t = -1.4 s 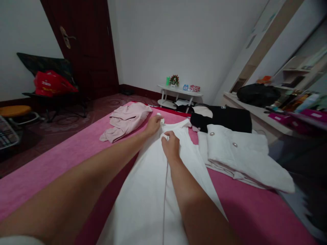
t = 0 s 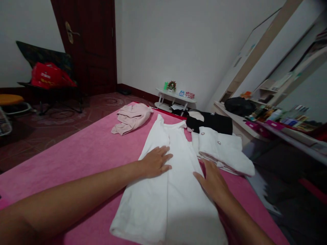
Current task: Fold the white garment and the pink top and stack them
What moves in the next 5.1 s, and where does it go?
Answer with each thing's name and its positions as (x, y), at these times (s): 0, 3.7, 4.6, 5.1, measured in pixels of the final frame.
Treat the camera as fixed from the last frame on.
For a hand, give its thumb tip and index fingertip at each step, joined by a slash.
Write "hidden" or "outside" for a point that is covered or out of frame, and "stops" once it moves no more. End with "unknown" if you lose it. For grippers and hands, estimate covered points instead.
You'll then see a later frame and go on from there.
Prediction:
white sleeveless garment: (171, 171) (160, 153) (156, 172) (159, 173)
left hand: (171, 167)/(173, 155) (164, 163)/(172, 162) (166, 154)/(163, 142) (162, 157)/(165, 146)
right hand: (197, 171)/(199, 161) (167, 122)/(166, 125) (176, 220)/(178, 214) outside

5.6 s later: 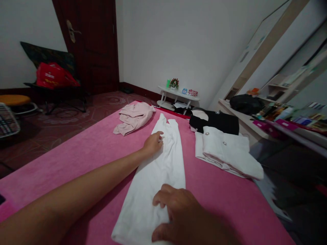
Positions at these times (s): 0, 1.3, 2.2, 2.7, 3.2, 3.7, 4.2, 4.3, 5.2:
white sleeveless garment: (159, 174) (161, 163) (162, 168) (165, 148) (165, 148) (161, 178) (162, 176) (162, 176) (161, 182)
left hand: (161, 141)/(164, 134) (155, 133)/(156, 131) (139, 187)/(150, 186) (151, 146)/(148, 142) (149, 164)/(155, 157) (139, 219)/(147, 213) (154, 178)/(164, 158) (145, 169)/(156, 157) (143, 169)/(150, 169)
right hand: (153, 244)/(153, 206) (167, 164)/(164, 164) (183, 205)/(171, 199) (183, 152)/(183, 151) (180, 171)/(176, 159) (183, 231)/(176, 215) (178, 185)/(174, 164) (186, 187)/(178, 168) (184, 183)/(176, 183)

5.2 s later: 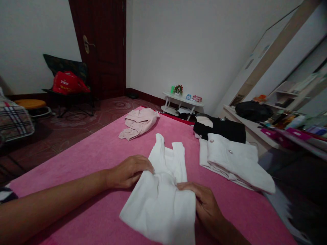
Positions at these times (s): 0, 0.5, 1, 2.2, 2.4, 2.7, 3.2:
white sleeveless garment: (165, 191) (168, 157) (165, 153) (168, 158) (168, 157) (181, 121) (175, 158)
left hand: (146, 176)/(153, 175) (153, 150)/(149, 154) (177, 158)/(177, 145) (164, 144)/(165, 129) (162, 144)/(160, 127) (171, 121)/(170, 103) (159, 168)/(169, 166)
right hand: (188, 193)/(179, 192) (183, 159)/(189, 168) (174, 153)/(175, 142) (172, 147)/(172, 143) (175, 148)/(175, 143) (191, 124)/(193, 115) (196, 180)/(184, 164)

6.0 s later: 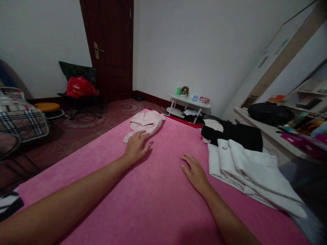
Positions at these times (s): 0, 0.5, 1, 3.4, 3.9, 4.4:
pink top: (146, 123) (147, 122) hidden hidden (164, 158) (174, 145)
left hand: (151, 146)/(151, 136) (143, 137)/(146, 133) unknown
right hand: (183, 165)/(180, 158) (184, 163)/(181, 159) (192, 165)/(190, 161) unknown

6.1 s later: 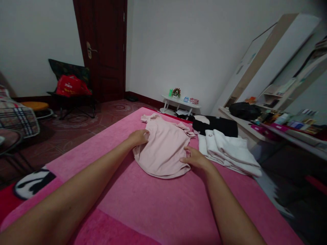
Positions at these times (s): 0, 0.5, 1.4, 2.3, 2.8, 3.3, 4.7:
pink top: (165, 146) (165, 145) (161, 160) (161, 160) (161, 160) (160, 160) (161, 164)
left hand: (147, 142)/(149, 134) (139, 145)/(146, 142) (170, 144)/(172, 138) (163, 138)/(163, 137) (159, 126)/(158, 124) (170, 128)/(166, 128) (132, 142)/(140, 141)
right hand: (181, 161)/(182, 149) (190, 162)/(184, 153) (172, 144)/(172, 137) (166, 135)/(166, 132) (169, 134)/(171, 133) (169, 134)/(172, 133) (193, 159)/(186, 150)

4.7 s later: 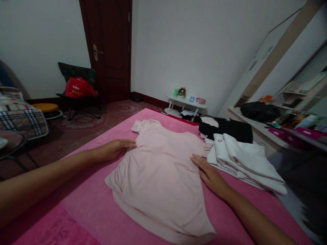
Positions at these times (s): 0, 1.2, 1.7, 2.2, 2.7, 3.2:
pink top: (162, 174) (166, 153) (166, 154) (166, 154) (167, 155) (170, 157)
left hand: (130, 149)/(139, 147) (147, 135)/(142, 134) (137, 136)/(134, 131) (133, 157)/(132, 158) (121, 152)/(115, 155) (158, 141)/(160, 141)

